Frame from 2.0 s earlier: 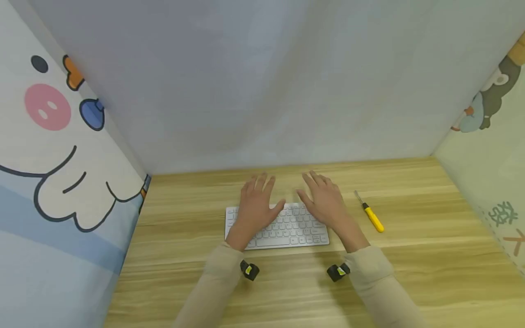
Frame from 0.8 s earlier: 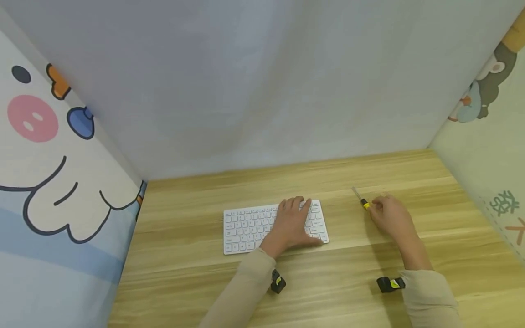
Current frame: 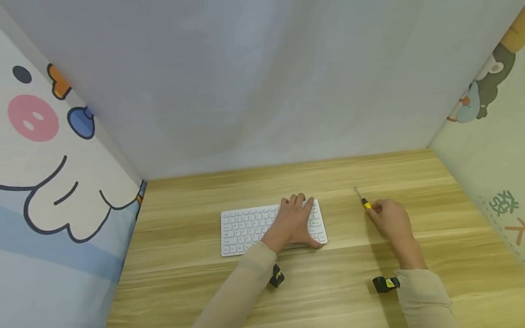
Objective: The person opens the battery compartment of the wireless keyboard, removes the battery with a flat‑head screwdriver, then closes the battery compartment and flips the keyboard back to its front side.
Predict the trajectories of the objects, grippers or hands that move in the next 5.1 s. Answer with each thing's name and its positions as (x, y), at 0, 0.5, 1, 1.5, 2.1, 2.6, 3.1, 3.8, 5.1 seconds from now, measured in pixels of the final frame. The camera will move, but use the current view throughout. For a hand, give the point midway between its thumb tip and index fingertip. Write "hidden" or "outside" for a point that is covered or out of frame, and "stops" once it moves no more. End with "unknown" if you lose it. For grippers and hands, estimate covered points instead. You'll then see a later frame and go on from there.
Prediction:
white wireless keyboard: (273, 228) (276, 222) (274, 213) (272, 208) (272, 205) (271, 200) (270, 197) (268, 198) (274, 197)
left hand: (311, 218) (314, 208) (308, 198) (301, 190) (291, 183) (281, 178) (273, 177) (265, 178) (268, 175)
right hand: (359, 207) (359, 207) (358, 208) (357, 208) (357, 208) (357, 209) (357, 209) (358, 208) (290, 207)

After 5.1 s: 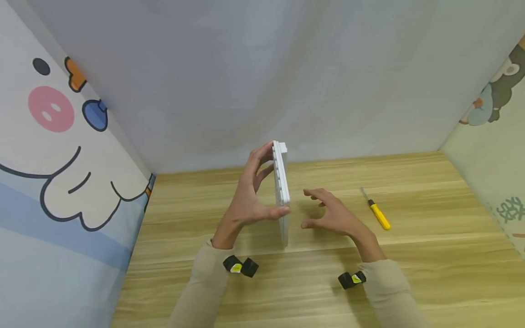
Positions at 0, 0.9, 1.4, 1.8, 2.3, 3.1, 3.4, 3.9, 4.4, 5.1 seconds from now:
white wireless keyboard: (282, 192) (285, 190) (282, 192) (279, 192) (273, 196) (276, 204) (276, 207) (276, 213) stops
left hand: (277, 171) (276, 167) (267, 166) (251, 170) (233, 182) (230, 202) (230, 206) (232, 214) stops
right hand: (297, 205) (286, 216) (288, 219) (297, 215) (303, 209) (311, 204) (310, 203) (308, 206) stops

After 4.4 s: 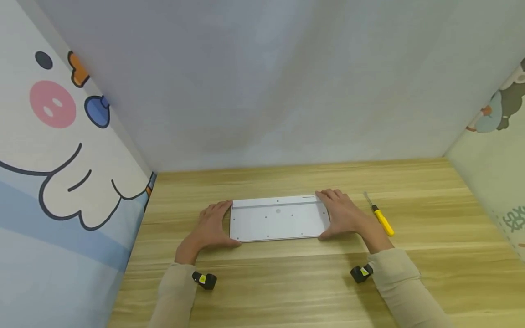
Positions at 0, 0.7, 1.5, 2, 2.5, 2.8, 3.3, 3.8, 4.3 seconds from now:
left hand: (235, 218) (235, 218) (251, 202) (266, 201) stops
right hand: (311, 211) (312, 211) (304, 199) (302, 198) stops

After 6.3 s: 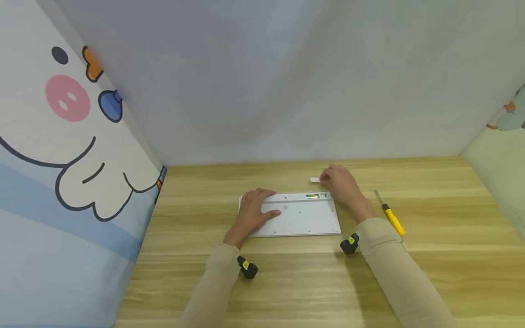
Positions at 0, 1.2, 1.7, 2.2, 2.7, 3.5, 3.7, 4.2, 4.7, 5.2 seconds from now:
yellow-handled screwdriver: (390, 214) (390, 214) (390, 214) hidden hidden (391, 212) (392, 213) (388, 206) (376, 197) (364, 189)
right hand: (315, 181) (315, 180) (319, 179) (335, 180) (363, 191) (375, 207) (376, 208) (372, 202) (362, 194) (348, 186)

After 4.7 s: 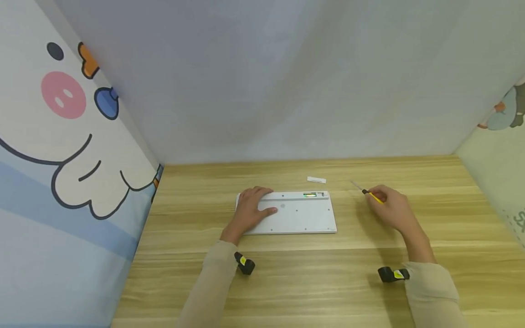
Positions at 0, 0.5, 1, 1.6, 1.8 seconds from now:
yellow-handled screwdriver: (372, 195) (360, 187) (341, 184) (335, 186) (334, 186)
right hand: (358, 192) (345, 184) (327, 186) (323, 190) (322, 190)

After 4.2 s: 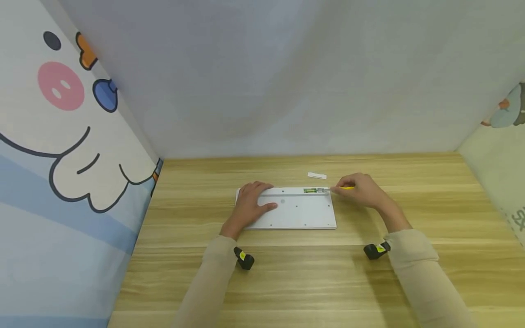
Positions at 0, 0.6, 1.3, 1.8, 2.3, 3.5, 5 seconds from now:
yellow-handled screwdriver: (343, 189) (340, 186) (341, 189) (344, 189) (343, 192) (353, 188) (379, 209)
right hand: (327, 190) (325, 189) (328, 192) (329, 191) (327, 193) (339, 186) (362, 198)

